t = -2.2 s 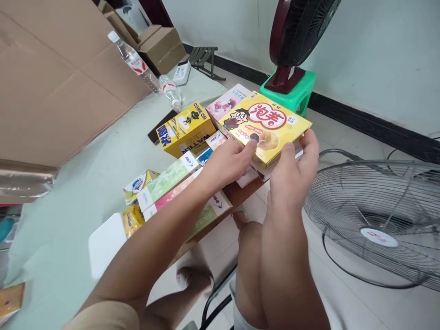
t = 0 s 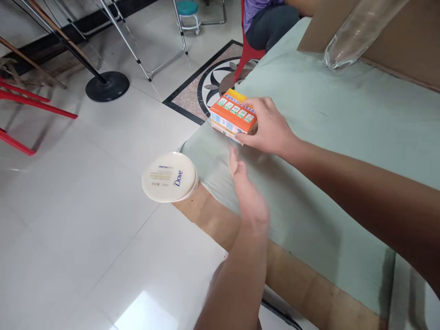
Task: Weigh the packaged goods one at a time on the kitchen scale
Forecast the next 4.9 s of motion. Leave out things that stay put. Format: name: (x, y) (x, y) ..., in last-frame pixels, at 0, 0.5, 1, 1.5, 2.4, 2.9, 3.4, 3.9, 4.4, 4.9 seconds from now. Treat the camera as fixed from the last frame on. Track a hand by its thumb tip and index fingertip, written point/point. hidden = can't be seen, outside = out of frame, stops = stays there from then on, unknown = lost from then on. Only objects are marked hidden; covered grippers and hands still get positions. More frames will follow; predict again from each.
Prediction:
orange wrapped pack: (234, 115) (290, 164) outside outside outside outside outside outside outside outside
left hand: (231, 163)/(231, 148) (262, 162)/(266, 150) outside outside outside outside outside outside outside unknown
right hand: (237, 141)/(240, 106) (290, 192)/(296, 156) outside outside outside unknown

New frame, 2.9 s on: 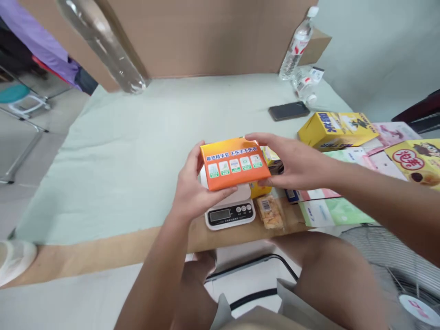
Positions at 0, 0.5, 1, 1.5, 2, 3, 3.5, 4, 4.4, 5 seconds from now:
orange wrapped pack: (235, 163) (288, 103) (296, 123) (299, 128) (296, 131) stops
cream Dove jar: (15, 260) hidden hidden hidden hidden (9, 269) (2, 254) (221, 195) (229, 182) (229, 180)
left hand: (240, 191)/(210, 139) (284, 102)/(274, 96) (293, 135)/(283, 118) (299, 129)/(289, 127) (286, 109)/(277, 116) outside outside (204, 230)/(209, 193) (232, 205)/(215, 175) (243, 193)/(214, 161)
right hand: (257, 180)/(240, 138) (309, 114)/(303, 85) (311, 129)/(300, 119) (308, 139)/(299, 115) (309, 136)/(299, 112) (3, 296)/outside outside (223, 219)/(226, 172) (228, 204)/(234, 161) (248, 194)/(237, 161)

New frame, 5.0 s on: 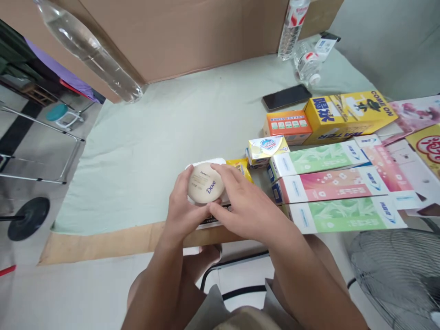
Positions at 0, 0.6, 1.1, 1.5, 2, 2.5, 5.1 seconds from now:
yellow cream puff snack box: (426, 149) (426, 149) (426, 149) (426, 149) outside outside (78, 241)
cream Dove jar: (206, 184) (252, 118) (255, 122) stops
left hand: (219, 198)/(193, 166) (255, 133)/(250, 99) (265, 129)/(258, 104) (375, 122)/(391, 104) outside outside (42, 273)/(32, 269)
right hand: (211, 203)/(208, 167) (262, 168)/(262, 146) (276, 161)/(278, 145) (376, 153)/(379, 125) outside unknown

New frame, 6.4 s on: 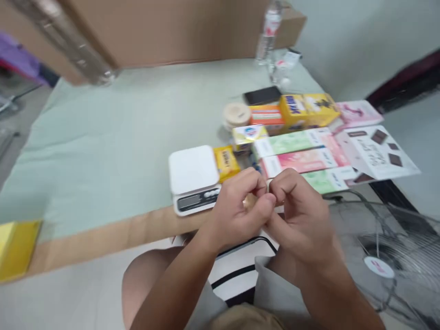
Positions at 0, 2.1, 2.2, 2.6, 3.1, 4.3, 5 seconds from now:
yellow cream puff snack box: (15, 249) (15, 249) (15, 249) (15, 249) (15, 249) (15, 249) (8, 263)
white Super Meal box: (377, 152) (190, 164) (187, 163) (191, 163) (199, 162) (48, 179) (47, 192)
left hand: (276, 195)/(258, 205) (141, 195)/(144, 166) (140, 201)/(139, 175) (135, 187)/(144, 172) unknown

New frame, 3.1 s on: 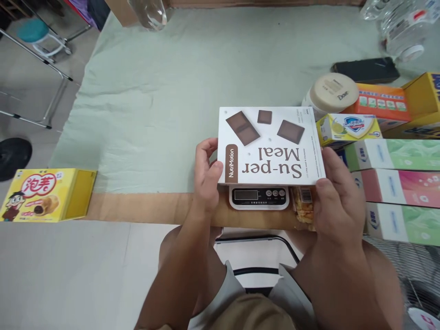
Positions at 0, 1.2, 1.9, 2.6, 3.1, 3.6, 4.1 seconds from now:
yellow cream puff snack box: (45, 194) (45, 194) (60, 201) (61, 199) (43, 192) stops
white Super Meal box: (270, 146) (100, 128) (96, 140) (85, 141) (77, 144) (60, 141) (60, 141)
right hand: (314, 176)/(325, 148) (77, 144)/(111, 113) (98, 138)/(103, 108) (84, 147)/(88, 125) (64, 143)/(74, 115) (200, 206)/(219, 240) unknown

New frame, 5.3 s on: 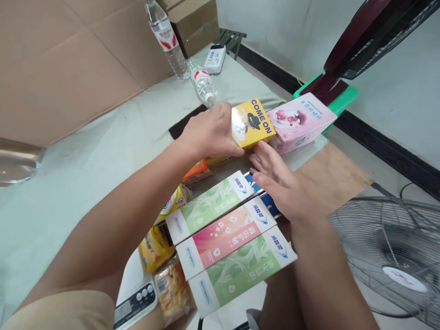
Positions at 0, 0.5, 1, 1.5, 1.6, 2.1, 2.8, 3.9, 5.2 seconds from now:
yellow COME ON water box: (237, 130) (229, 163) outside outside outside outside outside outside hidden
left hand: (239, 153)/(232, 123) (218, 223)/(201, 137) outside outside outside outside outside outside unknown
right hand: (246, 172)/(253, 138) (295, 269)/(294, 148) unknown

